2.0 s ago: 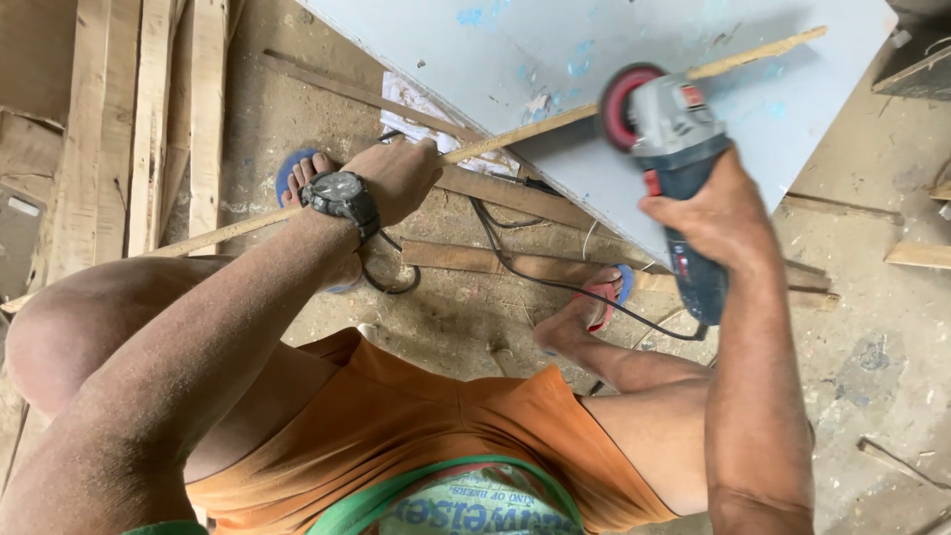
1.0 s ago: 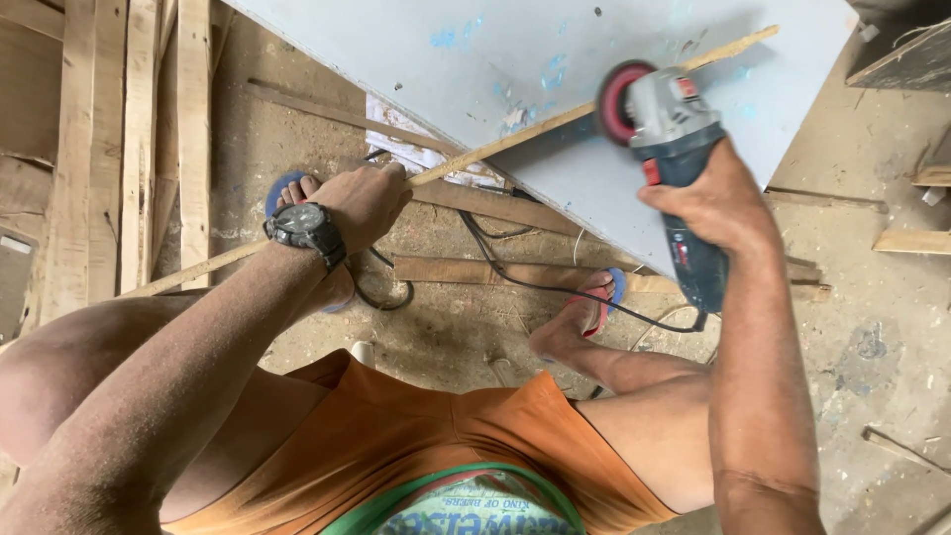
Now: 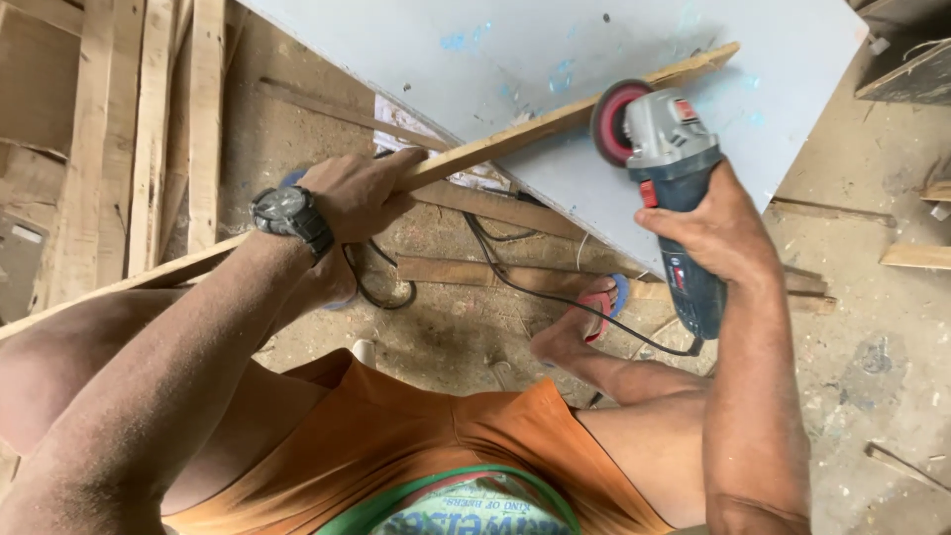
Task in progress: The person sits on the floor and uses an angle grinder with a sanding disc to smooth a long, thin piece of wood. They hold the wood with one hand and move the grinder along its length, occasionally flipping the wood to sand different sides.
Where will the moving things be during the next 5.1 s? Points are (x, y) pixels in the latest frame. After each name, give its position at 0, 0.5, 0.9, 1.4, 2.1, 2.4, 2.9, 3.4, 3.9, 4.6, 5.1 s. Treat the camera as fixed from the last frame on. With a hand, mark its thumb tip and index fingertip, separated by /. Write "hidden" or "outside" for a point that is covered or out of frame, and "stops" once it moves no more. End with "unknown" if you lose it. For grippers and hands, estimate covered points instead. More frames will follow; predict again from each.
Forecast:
blue and silver angle grinder: (678, 181) (622, 203) (689, 170) (654, 181) (731, 157) (720, 161) (706, 162) (746, 153) (730, 149) (736, 155) (607, 206)
left hand: (411, 193)/(423, 159) (419, 200)/(417, 181) (413, 200)/(408, 192) (412, 198)/(406, 194) (407, 199)/(404, 192) (405, 200)/(406, 191) (404, 197)/(403, 186) (399, 198)/(403, 186) (406, 197)/(397, 195) (399, 191)/(390, 185) (388, 201)/(391, 184)
right hand: (637, 221)/(672, 164) (590, 240)/(638, 200) (648, 206)/(677, 157) (612, 223)/(645, 156) (686, 188)/(717, 143) (677, 194)/(702, 146) (668, 198)/(702, 149) (703, 180)/(731, 145) (688, 180)/(707, 140) (690, 189)/(722, 150) (583, 243)/(620, 190)

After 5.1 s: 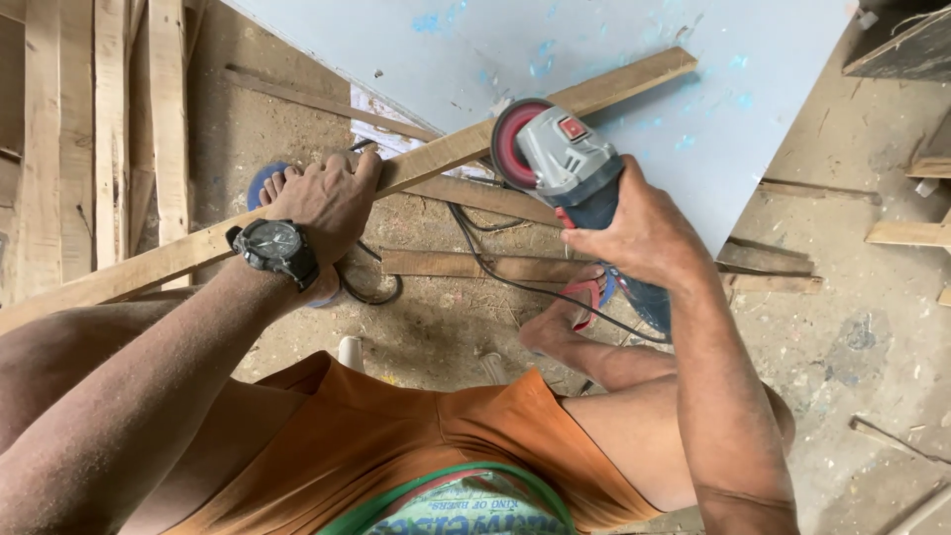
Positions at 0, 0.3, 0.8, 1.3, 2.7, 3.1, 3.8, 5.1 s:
blue and silver angle grinder: (588, 196) (689, 145) (716, 141) (734, 134) (681, 144) (566, 195) (736, 135) (542, 180)
long thin wooden strip: (389, 177) (389, 175) (384, 173) (387, 171) (257, 217) (400, 161) (397, 168) (382, 160)
left hand: (361, 195)/(363, 177) (368, 179)/(361, 169) (378, 175)/(361, 162) (360, 178)/(361, 157) (384, 177)/(380, 168) (383, 183)/(374, 172) (371, 170)/(364, 178) (395, 185)/(377, 195)
right hand: (563, 236)/(602, 179) (651, 180)/(669, 131) (673, 174)/(703, 132) (690, 165)/(715, 122) (639, 167)/(671, 140) (544, 234)/(581, 174) (690, 166)/(725, 125) (504, 224)/(551, 165)

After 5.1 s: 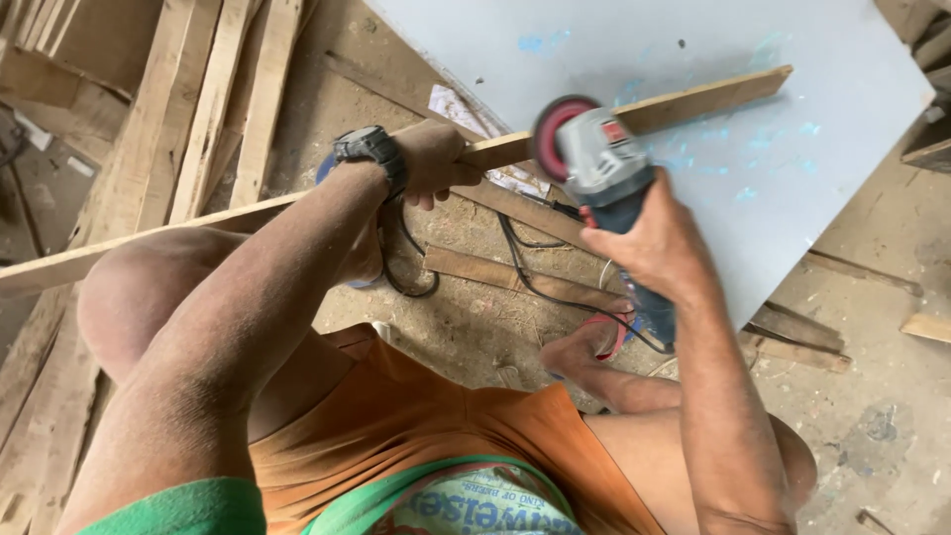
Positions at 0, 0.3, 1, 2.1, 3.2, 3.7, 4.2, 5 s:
blue and silver angle grinder: (618, 199) (650, 184) (704, 168) (809, 152) outside outside (919, 498) (904, 473)
long thin wooden strip: (470, 156) (472, 157) (469, 159) (441, 165) outside (653, 42) outside (656, 136)
left hand: (476, 181)/(457, 187) (473, 179)/(455, 190) (470, 166)/(448, 184) (444, 186)/(426, 184) (492, 51)/(525, 39) (613, 13)/(670, 6) outside (614, 154)/(660, 123)
right hand: (575, 233)/(627, 188) (611, 215)/(655, 170) (647, 195)/(702, 157) (758, 164)/(796, 142) outside outside outside outside

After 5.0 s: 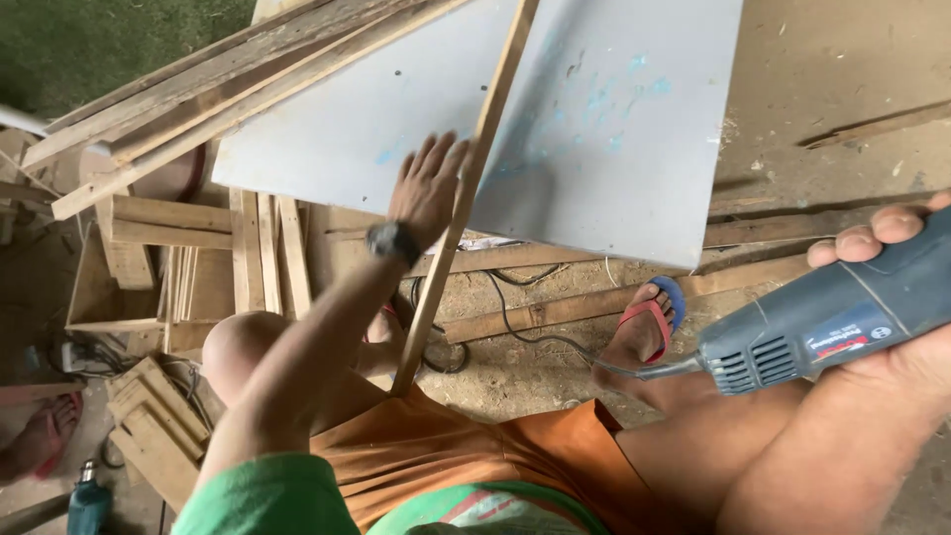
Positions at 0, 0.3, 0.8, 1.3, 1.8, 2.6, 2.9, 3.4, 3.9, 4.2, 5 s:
blue and silver angle grinder: (847, 308) (819, 314) (749, 278) (509, 253) (509, 236) (527, 210) (570, 156) (519, 204) (523, 198) (496, 244) (525, 213)
long thin wooden strip: (475, 156) (479, 154) (486, 169) (500, 157) (498, 152) (510, 142) (496, 168) (504, 149) (501, 138) (491, 166) (491, 158)
left hand: (458, 186)/(467, 147) (435, 322)/(429, 306) (393, 310)/(380, 312) (417, 313)/(412, 315) (408, 323)/(404, 319) (416, 320)/(415, 322) (415, 318)/(409, 322) (415, 317)/(408, 324) (396, 307)/(394, 314) (389, 322)/(391, 311) (389, 307)/(389, 313)
right hand: outside/(934, 214) (922, 235)/(896, 232) (781, 238)/(777, 201) (479, 294)/(506, 250) (486, 274)/(505, 235) (510, 248)/(520, 212) (551, 198)/(559, 173) (504, 248)/(515, 200) (507, 239)/(513, 195) (484, 276)/(501, 223) (509, 248)/(520, 198)

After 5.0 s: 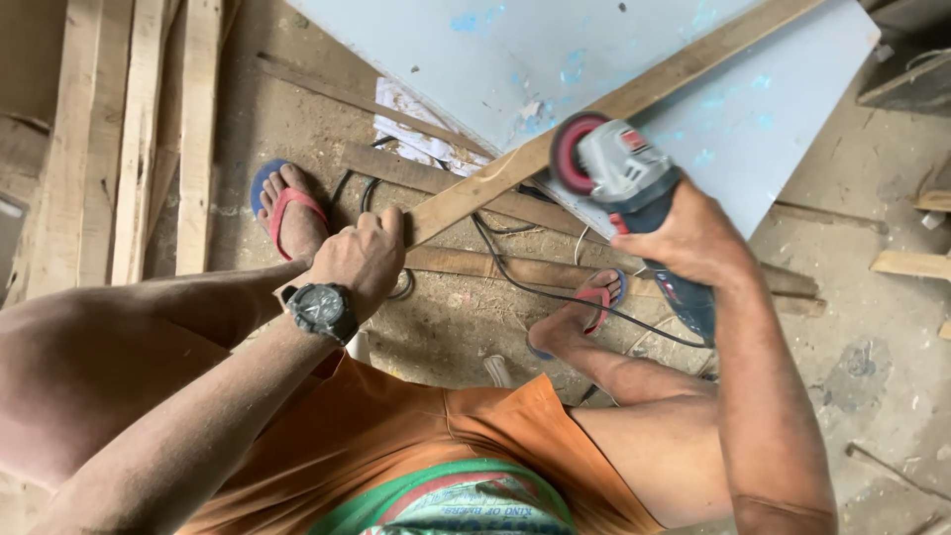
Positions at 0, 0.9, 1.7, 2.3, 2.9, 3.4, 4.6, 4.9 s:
blue and silver angle grinder: (645, 208) (680, 175) (735, 119) (663, 150) (614, 189) (740, 106) (848, 150) (871, 189)
long thin wooden strip: (609, 110) (578, 115) (577, 115) (558, 121) (586, 89) (571, 99) (593, 82) (636, 56)
left hand: (393, 229)/(385, 233) (401, 245)/(386, 243) (407, 262)/(396, 268) (386, 283)/(385, 277) (381, 252)/(369, 240) (387, 247)/(368, 239) (411, 214)/(411, 188) (450, 178)/(462, 159)
right hand: (615, 240)/(635, 183) (635, 210)/(666, 164) (688, 147)/(716, 118) (621, 188)/(638, 146) (589, 220)/(612, 170) (690, 136)/(709, 110) (788, 156)/(812, 149) (804, 206)/(821, 189)

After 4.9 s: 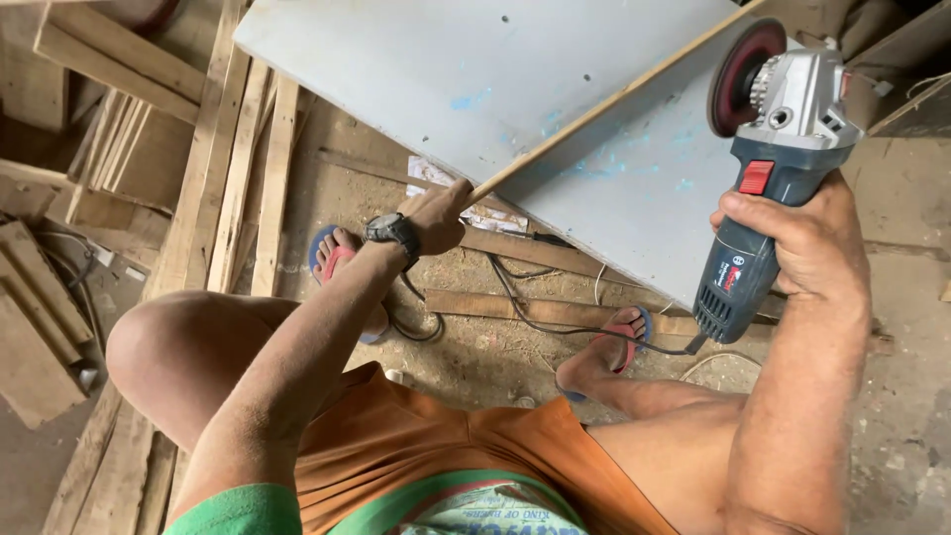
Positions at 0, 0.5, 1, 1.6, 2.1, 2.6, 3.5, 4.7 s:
blue and silver angle grinder: (777, 178) (757, 201) (562, 231) (636, 179) (625, 184) (684, 152) (630, 176) (661, 155)
long thin wooden strip: (594, 111) (464, 171) (441, 202) (421, 212) (414, 213) stops
left hand: (455, 220)/(465, 204) (335, 239)/(345, 228) (412, 229)/(402, 217) (410, 233)/(403, 225) (409, 223)/(391, 224) (401, 228)/(382, 230) (401, 233)/(389, 230) (388, 221)/(380, 219)
right hand: (725, 198)/(743, 186) (705, 223)/(730, 194) (528, 262)/(566, 215) (601, 210)/(617, 179) (596, 218)/(606, 181) (651, 179)/(667, 153) (599, 213)/(619, 174) (628, 185)/(642, 157)

